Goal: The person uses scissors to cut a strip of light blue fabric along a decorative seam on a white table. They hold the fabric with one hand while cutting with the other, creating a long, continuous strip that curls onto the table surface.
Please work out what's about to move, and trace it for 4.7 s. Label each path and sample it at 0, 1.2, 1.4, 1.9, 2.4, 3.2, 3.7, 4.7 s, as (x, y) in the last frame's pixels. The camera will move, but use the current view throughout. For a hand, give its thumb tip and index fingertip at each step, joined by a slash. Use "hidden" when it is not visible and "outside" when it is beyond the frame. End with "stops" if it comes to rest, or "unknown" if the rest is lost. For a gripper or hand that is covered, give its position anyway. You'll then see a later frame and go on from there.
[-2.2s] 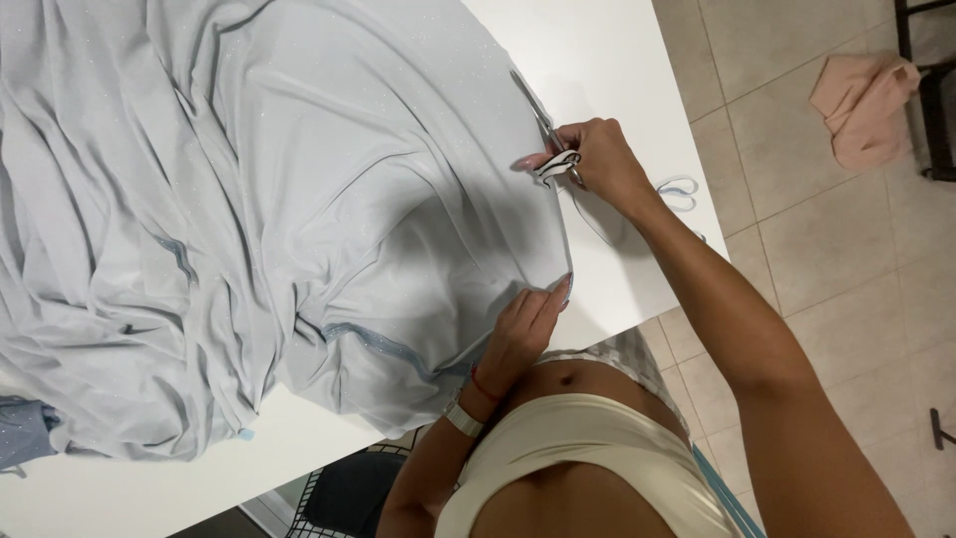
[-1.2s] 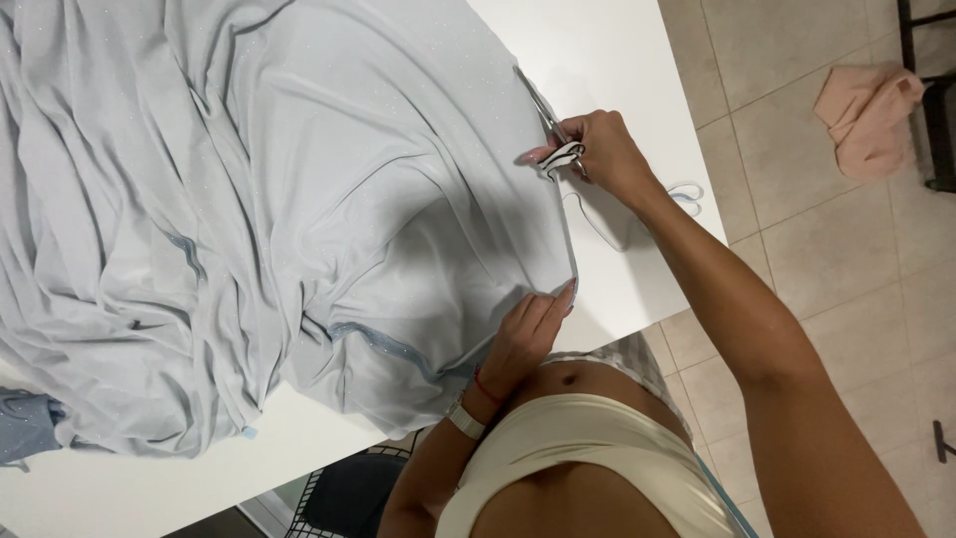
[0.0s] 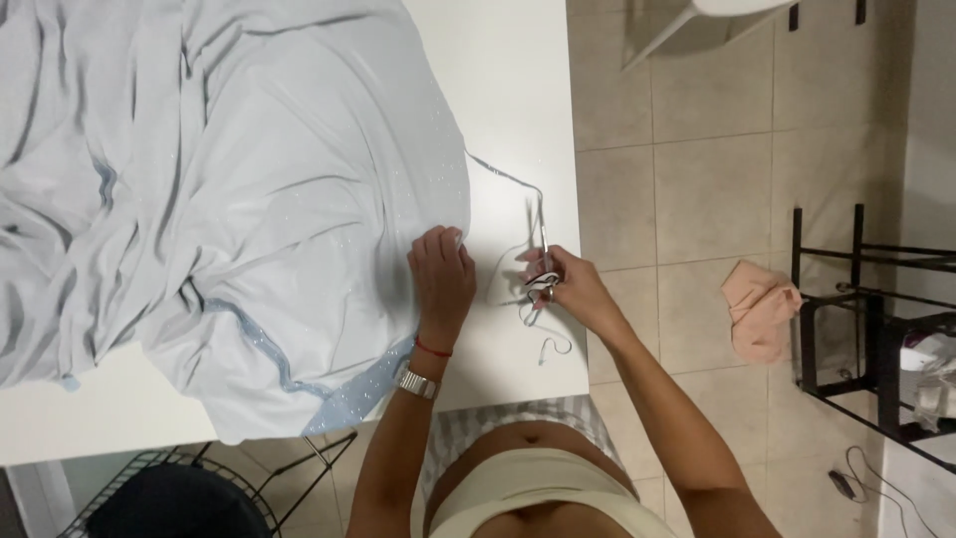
metal scissors with black-and-white wrapped handle: (542, 260) (483, 193) (483, 194) (484, 191) (480, 184) (481, 176) (479, 171) (475, 160)
large light blue fabric: (239, 209) (256, 150) (256, 151) (255, 152) (252, 149) (253, 151) (250, 147) (245, 146)
left hand: (460, 250)/(457, 232) (454, 217)/(455, 207) stops
right hand: (527, 294)/(526, 259) (459, 206)/(474, 205) (458, 207)/(475, 205) (459, 211)/(471, 206) (454, 203)/(470, 200) (460, 198)/(469, 192) (456, 193)/(473, 190) (451, 180)/(469, 179)

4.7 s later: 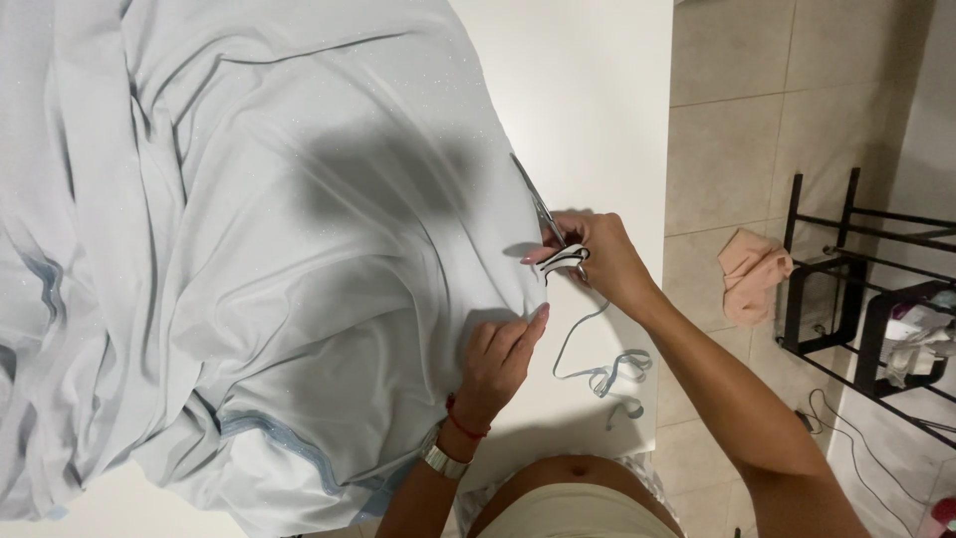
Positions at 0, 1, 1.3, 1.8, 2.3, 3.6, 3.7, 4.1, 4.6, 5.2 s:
metal scissors with black-and-white wrapped handle: (556, 233) (555, 226) (597, 268) (538, 385) (520, 435) (622, 448) (609, 449) (568, 409) (549, 367) (549, 354)
large light blue fabric: (269, 266) (265, 266) (270, 262) (271, 234) (237, 263) (312, 391) (307, 401) (283, 406) (303, 401) (302, 384)
left hand: (542, 320)/(545, 311) (542, 324)/(547, 316) (493, 326)/(484, 287) (332, 327)/(294, 284) (227, 315)/(242, 286) (535, 405)/(524, 401) (528, 403)/(522, 404) (519, 416)/(527, 413) (534, 427)/(537, 423) (538, 418)/(541, 415)
right hand: (526, 259)/(548, 257) (523, 254)/(551, 253) (562, 297)/(576, 283) (563, 405)/(530, 337) (514, 462)/(526, 445) (606, 483)/(600, 439) (588, 478)/(587, 450) (551, 436)/(552, 420) (529, 394)/(535, 383) (529, 378)/(538, 376)

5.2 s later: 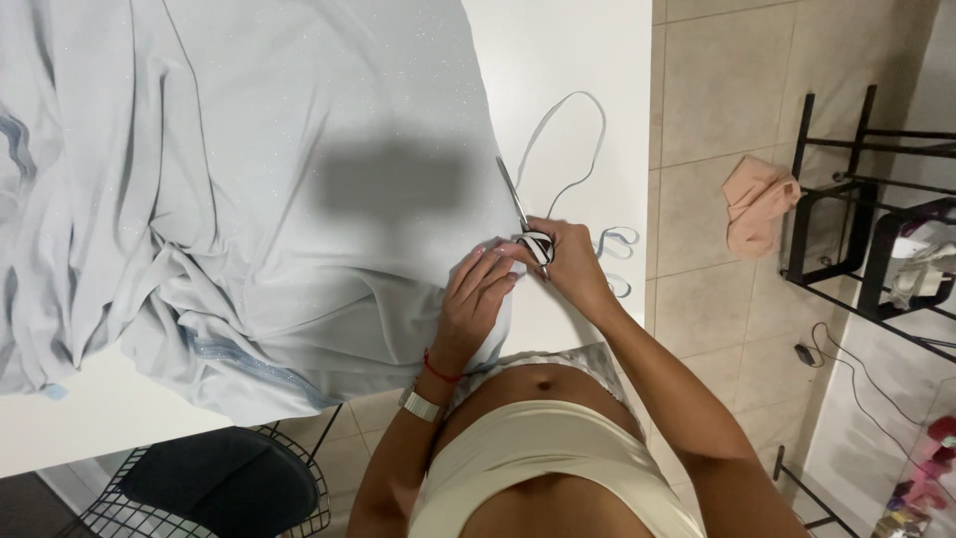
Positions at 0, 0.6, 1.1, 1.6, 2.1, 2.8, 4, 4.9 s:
metal scissors with black-and-white wrapped handle: (526, 224) (526, 224) (525, 216) (526, 218) (522, 208) (522, 211) (518, 201) (518, 200)
right hand: (506, 249)/(515, 249) (502, 253)/(520, 256) (503, 245)/(520, 245) (504, 244)/(521, 248) (493, 237)/(520, 241) (495, 239)/(524, 245) (491, 227)/(520, 236) (486, 231)/(521, 237)

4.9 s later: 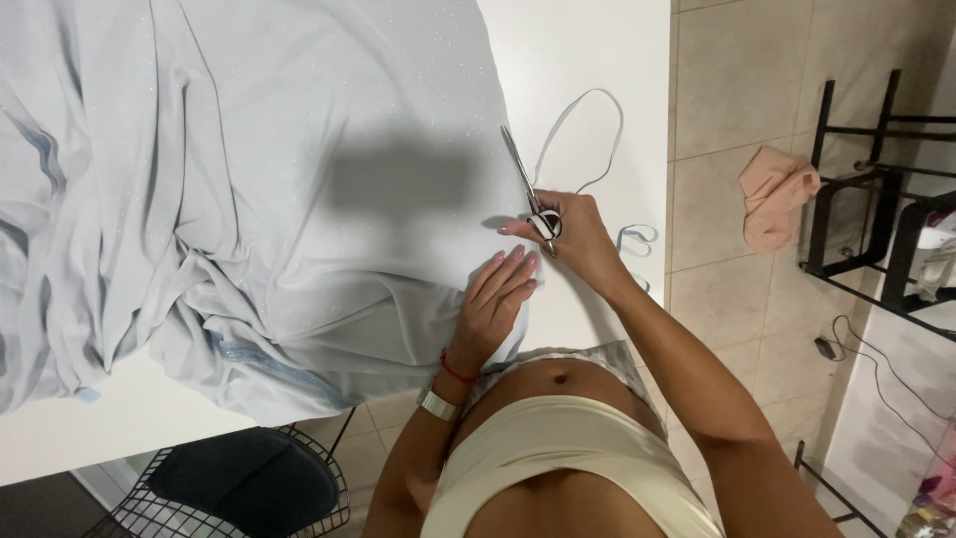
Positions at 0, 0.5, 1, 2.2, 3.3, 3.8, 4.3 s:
metal scissors with black-and-white wrapped handle: (533, 200) (533, 200) (534, 201) (532, 193) (522, 170) (519, 163) (520, 157)
right hand: (502, 232)/(537, 238) (498, 229)/(534, 237) (504, 225)/(534, 233) (503, 214)/(533, 224) (489, 196)/(517, 207) (482, 188)/(515, 201) (484, 181)/(515, 194)

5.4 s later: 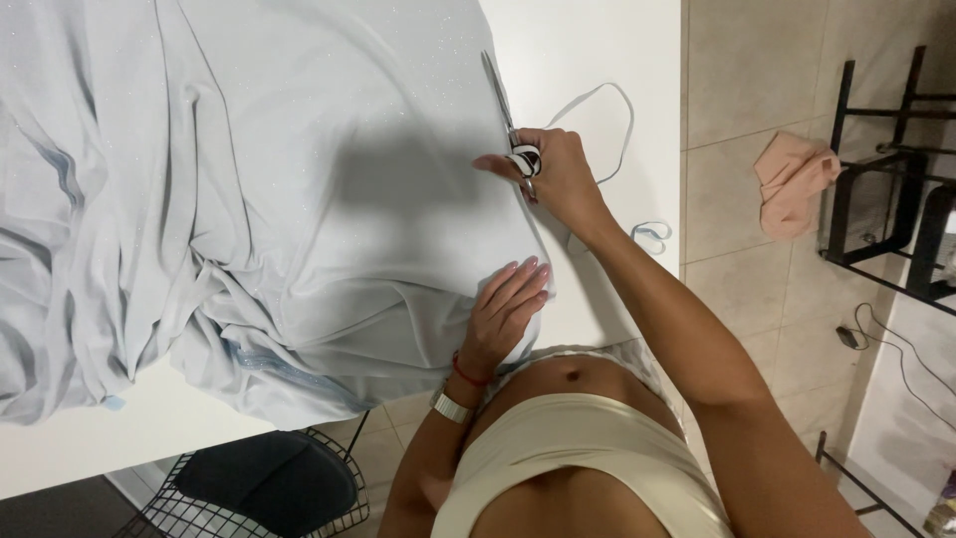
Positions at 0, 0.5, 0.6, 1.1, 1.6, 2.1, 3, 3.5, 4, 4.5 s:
metal scissors with black-and-white wrapped handle: (512, 134) (511, 129) (508, 122) (512, 121) (513, 114) (504, 97) (500, 84) (508, 74) (495, 70) (579, 127)
large light blue fabric: (275, 212) (276, 211) (274, 210) (274, 211) (272, 211) (271, 210) (267, 208) (243, 196) (218, 141) (225, 129)
left hand: (547, 296)/(549, 294) (547, 296)/(549, 294) (546, 297)/(550, 293) (545, 298)/(547, 296) (546, 298)/(548, 296) (548, 295)/(544, 299) (548, 293)/(544, 297) (550, 228)/(546, 180) (548, 197)/(541, 148) (525, 205)/(483, 141)
right hand: (481, 165)/(513, 179) (478, 159)/(505, 169) (477, 153)/(507, 167) (478, 147)/(511, 162) (474, 141)/(515, 158) (461, 122)/(519, 145) (459, 110)/(511, 131) (467, 103)/(502, 112) (452, 101)/(492, 114) (550, 153)/(571, 150)

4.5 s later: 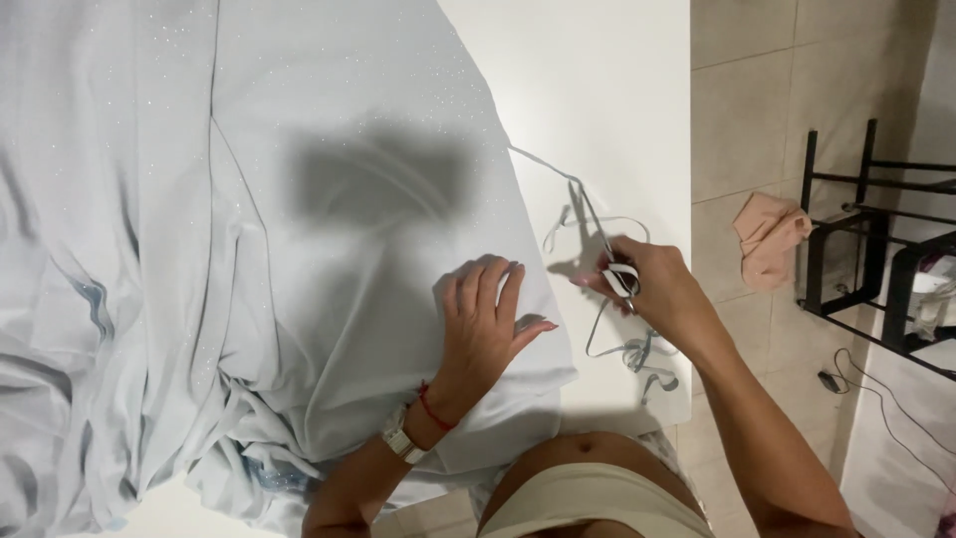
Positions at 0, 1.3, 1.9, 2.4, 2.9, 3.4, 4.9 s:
metal scissors with black-and-white wrapped handle: (611, 257) (539, 224) (535, 213) (534, 218) (535, 219) (538, 219) (532, 214)
large light blue fabric: (272, 262) (273, 205) (278, 212) stops
left hand: (558, 324)/(519, 266) (514, 250)/(520, 247) (516, 258)/(526, 254) (517, 261)/(525, 259) (518, 266)/(525, 265) (515, 268)/(526, 265) (516, 276)/(525, 273)
right hand: (584, 281)/(602, 275) (511, 250)/(538, 255) (502, 233)/(540, 235) (503, 240)/(543, 245) (501, 236)/(537, 245) (504, 239)/(542, 249) (493, 240)/(535, 246)

